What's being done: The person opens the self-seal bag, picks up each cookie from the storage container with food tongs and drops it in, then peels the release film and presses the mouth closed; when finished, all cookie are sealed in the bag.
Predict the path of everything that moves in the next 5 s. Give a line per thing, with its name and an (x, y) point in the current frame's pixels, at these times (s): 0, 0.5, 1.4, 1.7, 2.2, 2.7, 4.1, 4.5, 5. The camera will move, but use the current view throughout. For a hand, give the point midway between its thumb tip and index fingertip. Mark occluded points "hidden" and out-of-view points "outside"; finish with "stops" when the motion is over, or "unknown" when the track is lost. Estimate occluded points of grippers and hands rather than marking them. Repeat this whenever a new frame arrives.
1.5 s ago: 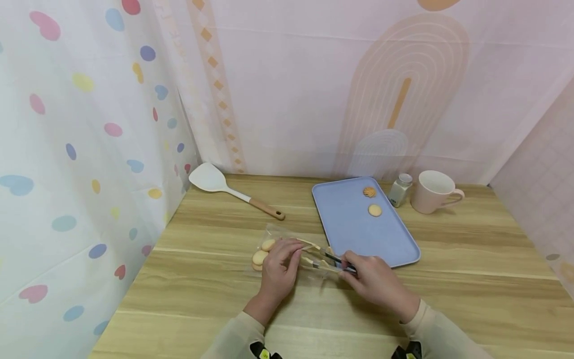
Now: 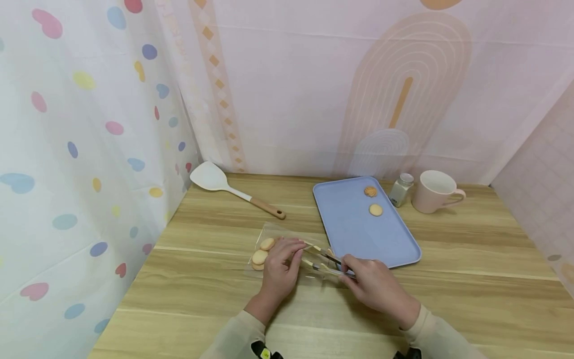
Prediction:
cream-tipped metal food tongs: (323, 262) (316, 256) (320, 261) (318, 258) (328, 260) (362, 267) (389, 210) (389, 211) (377, 216)
golden-orange patterned cookie: (370, 191) (370, 191) (370, 191) (370, 191) (370, 191) (370, 191) (370, 191) (370, 191) (357, 199)
right hand: (327, 274) (320, 269) (326, 274) (323, 270) (332, 273) (373, 281) (388, 215) (384, 219) (378, 220)

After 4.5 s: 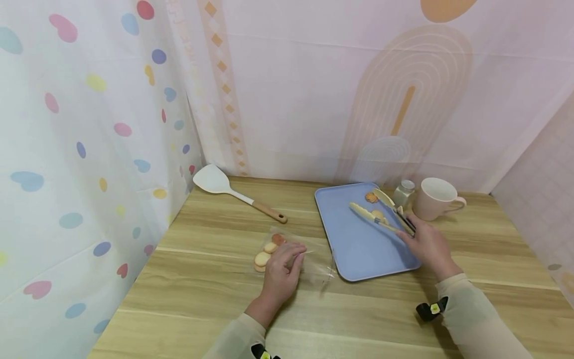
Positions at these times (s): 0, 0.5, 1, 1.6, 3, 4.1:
cream-tipped metal food tongs: (390, 217) (378, 222) (385, 220) (383, 221) (384, 247) (387, 258)
golden-orange patterned cookie: (371, 197) (359, 205) (359, 204) (357, 206) (350, 234) (350, 240)
right hand: (385, 225) (379, 226) (384, 225) (381, 226) (386, 251) (391, 265)

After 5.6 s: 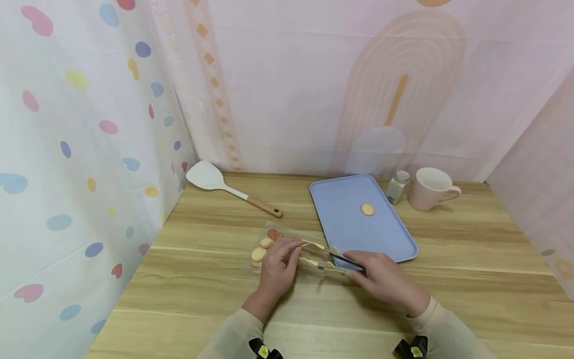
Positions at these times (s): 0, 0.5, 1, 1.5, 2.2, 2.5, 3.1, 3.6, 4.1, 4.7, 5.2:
cream-tipped metal food tongs: (325, 259) (326, 260) (335, 267) (330, 263) (323, 259) (322, 258) (316, 256) (314, 255) (324, 260) (332, 264) (386, 270)
right hand: (329, 263) (329, 264) (340, 271) (333, 267) (326, 264) (325, 264) (319, 260) (316, 260) (325, 265) (336, 269) (392, 276)

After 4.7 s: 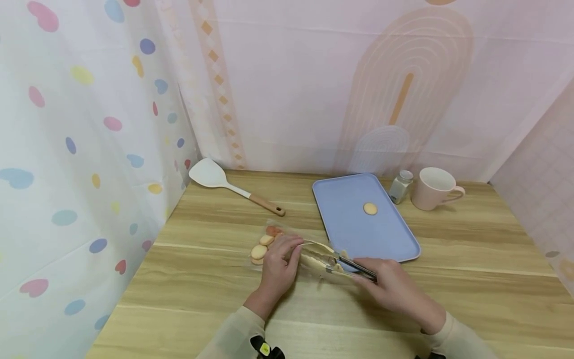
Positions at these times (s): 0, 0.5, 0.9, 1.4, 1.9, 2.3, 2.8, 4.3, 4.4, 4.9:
cream-tipped metal food tongs: (335, 263) (388, 269) (402, 240) (398, 230) (396, 230) (396, 228) (381, 233) (374, 234) stops
pale round cookie: (370, 208) (370, 208) (370, 208) (370, 208) (370, 208) (370, 208) (354, 215) (349, 218) (349, 218) (345, 221)
right hand: (338, 268) (394, 276) (405, 248) (401, 238) (399, 238) (397, 235) (383, 239) (375, 241) stops

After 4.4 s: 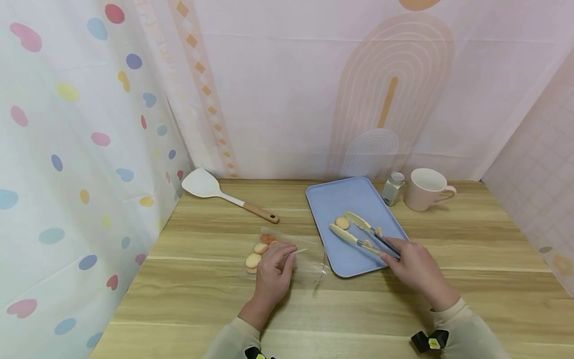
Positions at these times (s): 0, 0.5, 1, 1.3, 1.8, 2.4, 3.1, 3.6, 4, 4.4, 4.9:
cream-tipped metal food tongs: (368, 237) (366, 239) (366, 241) (374, 250) (373, 273) (338, 279) (311, 264) (313, 266) (323, 272) (313, 270) (328, 273)
pale round cookie: (343, 222) (339, 225) (339, 228) (343, 234) (334, 256) (304, 269) hidden hidden hidden hidden hidden
right hand: (369, 245) (367, 246) (369, 248) (377, 258) (378, 282) (345, 282) (314, 267) (316, 267) (327, 276) (317, 275) (337, 277)

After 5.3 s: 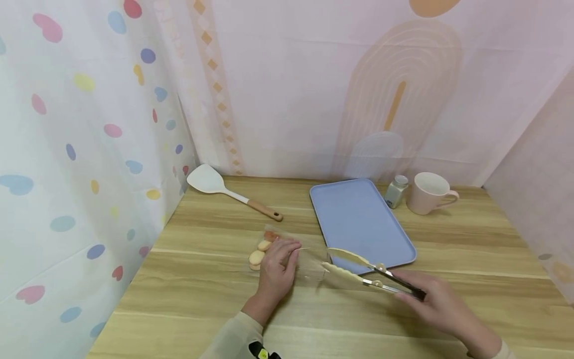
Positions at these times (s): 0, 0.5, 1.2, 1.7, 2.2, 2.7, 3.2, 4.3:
cream-tipped metal food tongs: (372, 275) (428, 253) (471, 250) (475, 256) (472, 257) (469, 256) (474, 259) (474, 259)
right hand: (377, 282) (435, 267) (476, 262) (482, 267) (476, 268) (473, 266) (387, 265) (298, 279)

